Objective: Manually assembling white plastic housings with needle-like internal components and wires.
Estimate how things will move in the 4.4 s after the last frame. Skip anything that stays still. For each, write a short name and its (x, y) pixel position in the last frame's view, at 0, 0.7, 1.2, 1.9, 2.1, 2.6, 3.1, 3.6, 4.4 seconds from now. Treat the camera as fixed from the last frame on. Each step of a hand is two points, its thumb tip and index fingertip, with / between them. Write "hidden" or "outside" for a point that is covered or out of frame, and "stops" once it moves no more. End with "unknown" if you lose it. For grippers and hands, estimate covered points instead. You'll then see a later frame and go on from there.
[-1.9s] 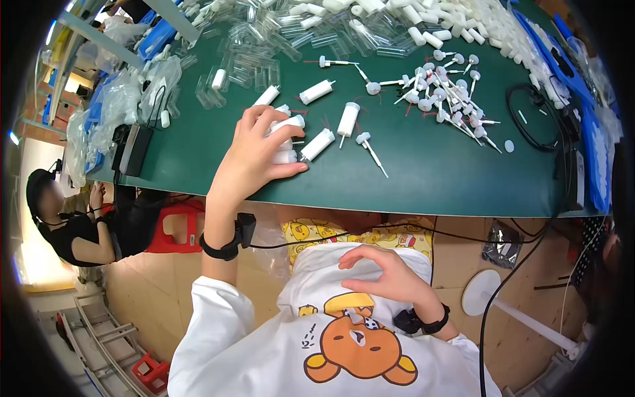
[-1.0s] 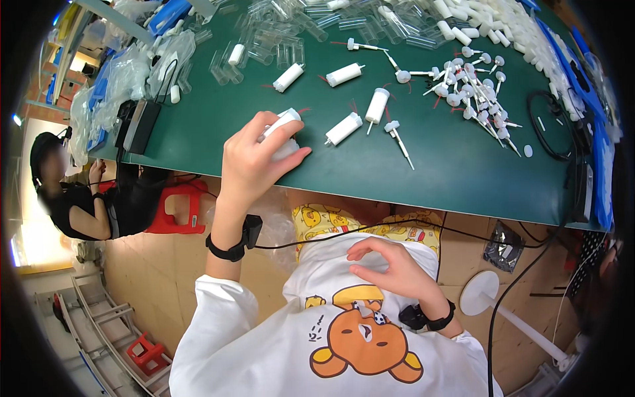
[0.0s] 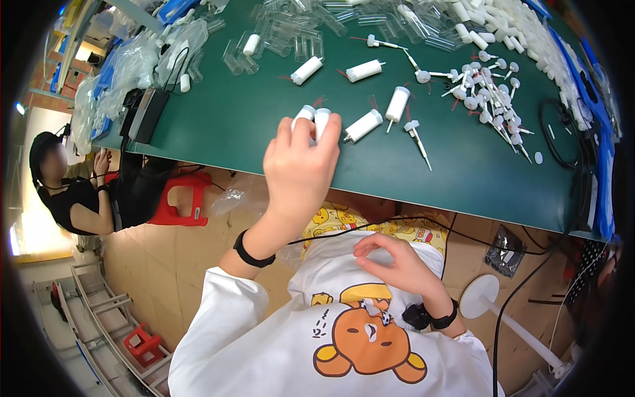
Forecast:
first bunch of assembled white cylinders: (313, 121) (279, 122) (187, 186) (230, 231) (240, 230) (260, 202) hidden hidden hidden
second bunch of assembled white cylinders: (364, 125) (364, 125) (364, 125) (364, 125) (364, 125) (364, 125) (364, 125) (364, 105) (368, 93)
clear plastic bag: (243, 198) (243, 198) (243, 198) (255, 217) (261, 211) (272, 221) (269, 220) (268, 204) (257, 208)
left hand: (325, 138)/(331, 120) (297, 124)/(283, 99) (173, 183)/(178, 154) (221, 226)/(223, 217) (230, 223)/(233, 214) (253, 193)/(255, 185) (290, 194)/(291, 191) (369, 129)/(366, 101) (372, 99)/(359, 85)
right hand: (361, 263)/(360, 252) (364, 257)/(363, 246) (359, 254)/(361, 244) (254, 176)/(256, 169) (269, 172)/(271, 167) (317, 226)/(318, 224) (307, 228)/(308, 225) (302, 221)/(295, 218) (300, 223)/(280, 212)

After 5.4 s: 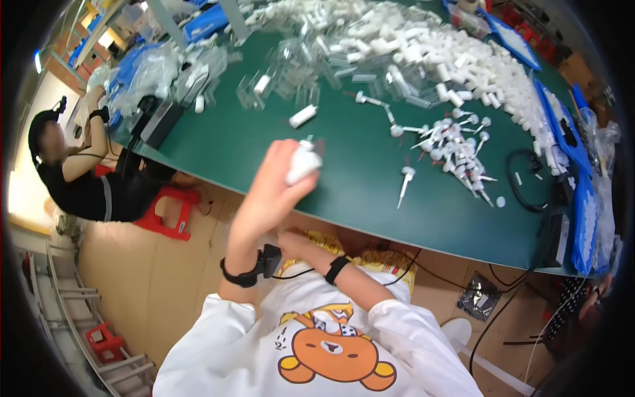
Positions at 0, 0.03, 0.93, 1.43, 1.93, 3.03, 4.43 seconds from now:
second bunch of assembled white cylinders: (304, 163) (287, 170) hidden hidden hidden hidden hidden
single assembled white cylinder: (303, 116) (303, 116) (303, 116) (300, 110) (232, 217) hidden hidden
clear plastic bag: (270, 240) (268, 242) (268, 260) (273, 265) (266, 244) (261, 238) (261, 238)
left hand: (312, 177)/(304, 153) (296, 186)/(289, 165) (267, 227)/(269, 221) (308, 140)/(309, 120) (235, 241)/(240, 228) (271, 256)/(269, 246) (402, 73)/(395, 94)
right hand: (284, 253)/(284, 249) (284, 253)/(285, 249) (289, 253)/(288, 251) (286, 252)/(283, 245) (287, 254)/(287, 251) (281, 357)/(258, 339) (406, 178)/(431, 179)

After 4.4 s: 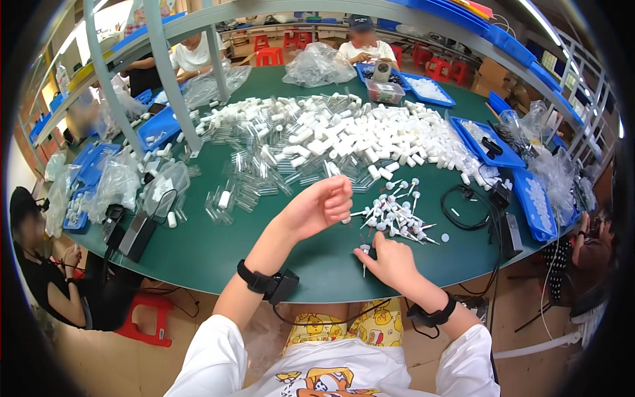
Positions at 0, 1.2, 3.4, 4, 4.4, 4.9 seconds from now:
needle component with cap and red wires: (364, 258) (368, 194) (353, 215) (352, 214) (351, 211) (350, 207)
white cylindrical housing: (385, 174) (348, 188) (354, 231) (350, 223) (349, 220) (346, 218)
left hand: (340, 181)/(339, 198) (324, 182)/(342, 185) (349, 217)/(351, 210) (351, 217)/(346, 201) stops
right hand: (360, 251)/(380, 245) (370, 184)/(363, 190) (352, 214)/(349, 202) (354, 207)/(349, 201) (357, 206)/(352, 200) (358, 207)/(357, 197)

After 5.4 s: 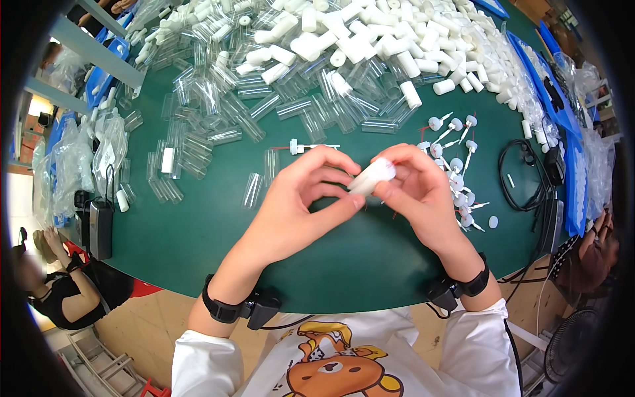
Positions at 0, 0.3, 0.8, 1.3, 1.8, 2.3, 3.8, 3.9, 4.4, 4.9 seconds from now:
needle component with cap and red wires: (382, 171) (400, 155) (405, 164) (406, 171) (405, 169) (403, 183) (378, 180) (377, 179) (372, 179) (369, 181)
white cylindrical housing: (370, 179) (385, 165) (386, 164) (385, 176) (388, 178) (384, 192) (372, 199) (370, 199) (365, 199) (362, 201)
clear plastic tube: (271, 166) (271, 166) (278, 166) (330, 189) (343, 194) (355, 206) (363, 226) (361, 226) (359, 224) (356, 224)
left hand: (356, 197)/(353, 171) (286, 155)/(269, 151) (291, 167)/(272, 159) (332, 198)/(345, 183) (348, 210)/(363, 185) (358, 227)/(364, 204) (360, 185)/(390, 207) (360, 185)/(388, 205) (352, 182)/(381, 210) (353, 179)/(382, 210)
right hand: (378, 188)/(378, 154) (394, 170)/(395, 150) (383, 179)/(389, 148) (382, 191)/(386, 153) (384, 193)/(388, 160) (378, 209)/(380, 180) (392, 174)/(374, 170) (391, 173)/(371, 168) (379, 193)/(368, 168) (386, 193)/(368, 171)

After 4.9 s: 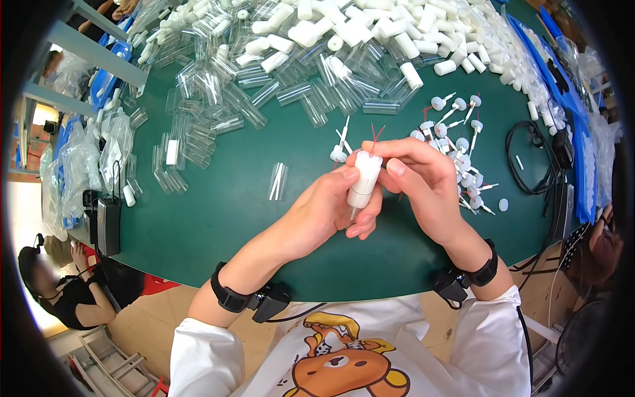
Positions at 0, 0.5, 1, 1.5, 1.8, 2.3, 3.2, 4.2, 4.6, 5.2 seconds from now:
needle component with cap and red wires: (370, 159) (368, 159) (365, 162) (357, 169) (357, 171) (354, 171) (322, 161) (325, 162) (335, 163) (328, 160)
white cylindrical housing: (363, 180) (361, 180) (358, 182) (350, 189) (350, 190) (349, 191) (319, 180) (325, 180) (336, 183) (329, 177)
clear plastic tube: (357, 202) (355, 202) (353, 203) (347, 201) (348, 196) (348, 195) (319, 183) (325, 183) (336, 186) (329, 179)
left hand: (353, 157)/(386, 190) (353, 165)/(371, 198) (356, 172)/(375, 191) (347, 170)/(388, 171) (345, 156)/(389, 175) (342, 161)/(381, 171) (323, 145)/(330, 171) (296, 120)/(332, 183) (331, 144)/(360, 172) (329, 142)/(336, 166)
right hand: (388, 171)/(368, 148) (380, 173)/(369, 150) (376, 178)/(370, 154) (369, 181)/(362, 165) (372, 179)/(363, 164) (376, 174)/(361, 156) (380, 163)/(370, 152) (372, 168)/(366, 159) stops

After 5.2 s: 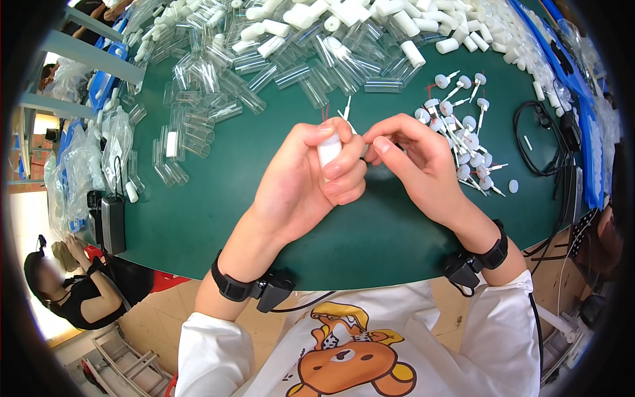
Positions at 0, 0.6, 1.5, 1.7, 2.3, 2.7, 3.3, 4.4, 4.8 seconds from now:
needle component with cap and red wires: (328, 139) (313, 146) (325, 148) (326, 151) (321, 145) (339, 129) (351, 170) (354, 198) (355, 192)
white cylindrical housing: (330, 157) (314, 156) (328, 162) (328, 167) (323, 163) (344, 156) (348, 190) (354, 203) (355, 197)
clear plastic tube: (330, 159) (314, 156) (328, 164) (328, 168) (323, 165) (344, 158) (348, 192) hidden hidden
left hand: (328, 120)/(337, 145) (318, 122)/(330, 137) (331, 130)/(346, 110) (331, 136)/(344, 109) (320, 125)/(341, 117) (321, 106)/(363, 123) (324, 125)/(384, 171) (398, 209)/(412, 197) (391, 204)/(408, 193)
right hand: (376, 145)/(369, 140) (376, 147)/(369, 145) (375, 150)/(371, 147) (375, 151)/(372, 148) (375, 152)/(372, 149) (382, 145)/(377, 147) (383, 168)/(365, 161) (354, 202)/(320, 195) (360, 197)/(327, 201)

